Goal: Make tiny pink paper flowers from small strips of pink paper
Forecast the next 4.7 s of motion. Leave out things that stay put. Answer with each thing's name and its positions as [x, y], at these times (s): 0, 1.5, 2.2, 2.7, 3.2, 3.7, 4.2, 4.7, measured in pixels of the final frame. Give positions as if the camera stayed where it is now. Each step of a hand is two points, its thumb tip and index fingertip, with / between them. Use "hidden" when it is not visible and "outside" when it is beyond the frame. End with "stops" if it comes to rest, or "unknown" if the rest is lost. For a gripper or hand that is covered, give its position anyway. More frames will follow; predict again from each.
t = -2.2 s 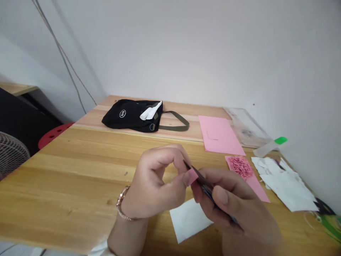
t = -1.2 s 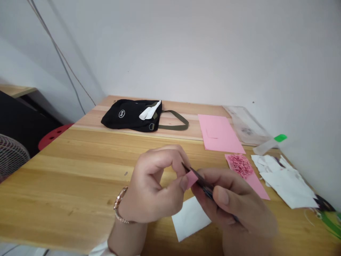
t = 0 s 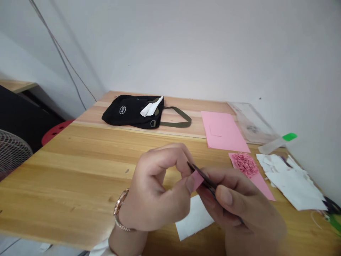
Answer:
small pink paper strip: [197, 179] [197, 175] [198, 176] [199, 179] [199, 179] [199, 177] [200, 173] [198, 169]
thread snips with blue handles: [210, 186] [215, 189] hidden hidden [213, 190] [211, 186] [212, 180] [212, 178]
left hand: [200, 174]/[187, 189] [197, 172]/[185, 187] [198, 175]/[189, 189] [200, 179]/[191, 192] [201, 177]/[191, 190] [200, 174]/[191, 188] [201, 175]/[198, 183] [200, 170]/[198, 192]
right hand: [219, 189]/[207, 202] [224, 187]/[213, 206] unknown

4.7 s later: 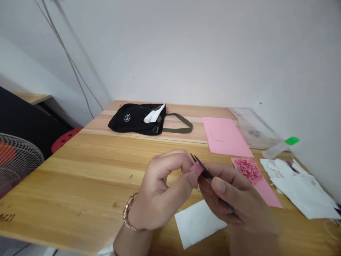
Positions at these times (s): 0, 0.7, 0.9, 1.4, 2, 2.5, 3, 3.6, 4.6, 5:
thread snips with blue handles: [209, 178] [209, 180] [209, 181] [210, 184] [208, 185] [208, 185] [207, 184] [206, 183] [208, 187] [208, 186]
left hand: [197, 170]/[197, 190] [195, 170]/[189, 190] [195, 172]/[190, 191] [192, 169]/[186, 187] [195, 172]/[191, 189] [195, 171]/[190, 190] [193, 171]/[189, 190] [193, 172]/[188, 190] [196, 173]/[194, 188] [195, 172]/[191, 190]
right hand: [213, 178]/[197, 189] [213, 180]/[195, 190] [213, 182]/[196, 192] [217, 184]/[202, 198] [216, 187]/[198, 197] [217, 187]/[198, 195] [211, 185]/[200, 197] [212, 183]/[199, 196] [213, 191]/[196, 198] [213, 188]/[194, 196]

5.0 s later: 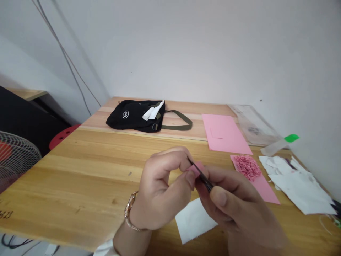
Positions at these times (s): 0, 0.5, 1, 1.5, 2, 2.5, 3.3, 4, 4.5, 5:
right hand: [213, 187]/[194, 194] [213, 189]/[191, 191] [219, 192]/[193, 195] [219, 186]/[193, 193] [216, 184]/[195, 193] [214, 183]/[197, 195] [215, 183]/[193, 195] [216, 183]/[197, 195] [222, 189]/[194, 193] [217, 193]/[197, 196]

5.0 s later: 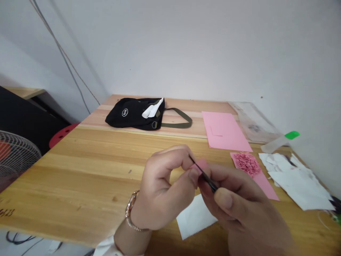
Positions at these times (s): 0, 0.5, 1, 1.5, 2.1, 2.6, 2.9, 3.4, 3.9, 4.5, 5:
small pink paper strip: [200, 166] [198, 163] [199, 163] [197, 162] [197, 163] [199, 161] [201, 162] [201, 161] [204, 165] [206, 169] [202, 162]
thread snips with blue handles: [212, 186] [210, 177] [208, 179] [208, 177] [208, 176] [210, 182] [211, 181] [213, 178] [213, 183] [215, 185] [212, 178]
left hand: [197, 167]/[194, 187] [194, 164]/[190, 183] [192, 164]/[191, 182] [192, 164]/[189, 184] [193, 164]/[189, 184] [196, 165]/[197, 181] [198, 166]/[198, 184] [200, 165]/[197, 183] [202, 170]/[199, 185] [202, 173]/[201, 188] [200, 169]/[193, 184]
right hand: [217, 191]/[197, 194] [216, 178]/[197, 188] [210, 181]/[198, 192] [214, 178]/[198, 189] [212, 176]/[200, 191] [213, 188]/[198, 191] [217, 187]/[198, 190] [221, 180]/[205, 189] [216, 191]/[203, 196] [220, 193]/[202, 197] [217, 180]/[198, 189]

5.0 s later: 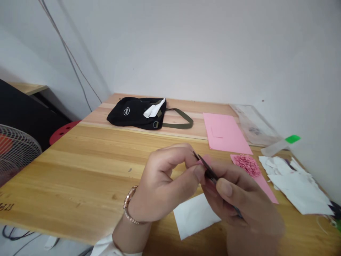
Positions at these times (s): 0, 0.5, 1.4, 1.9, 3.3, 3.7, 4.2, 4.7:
left hand: [202, 168]/[195, 182] [201, 166]/[195, 183] [196, 162]/[200, 174] [197, 162]/[200, 175] [199, 168]/[204, 178] [199, 167]/[205, 176] [199, 166]/[206, 177] [197, 158]/[206, 172]
right hand: [219, 179]/[199, 188] [218, 178]/[201, 189] [216, 175]/[206, 189] [220, 178]/[203, 187] [213, 183]/[213, 197] [214, 181]/[211, 194] [214, 182]/[211, 195] [221, 181]/[207, 184]

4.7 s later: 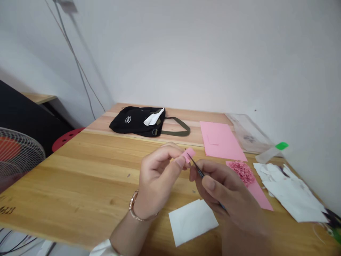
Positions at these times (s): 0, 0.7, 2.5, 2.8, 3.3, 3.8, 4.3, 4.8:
small pink paper strip: [188, 155] [217, 179] [231, 206] [226, 181] [219, 174] [186, 165] [189, 167] [188, 169]
thread snips with blue handles: [201, 175] [245, 177] [248, 182] [257, 175] [252, 175] [207, 185] [204, 184] [201, 184]
left hand: [183, 157]/[190, 168] [206, 179]/[211, 186] unknown
right hand: [202, 176]/[194, 181] [222, 179]/[221, 188] [231, 195]/[234, 204] [236, 176]/[235, 187] [239, 175]/[224, 181] [209, 177]/[202, 198] [205, 175]/[199, 197] [206, 181]/[198, 197]

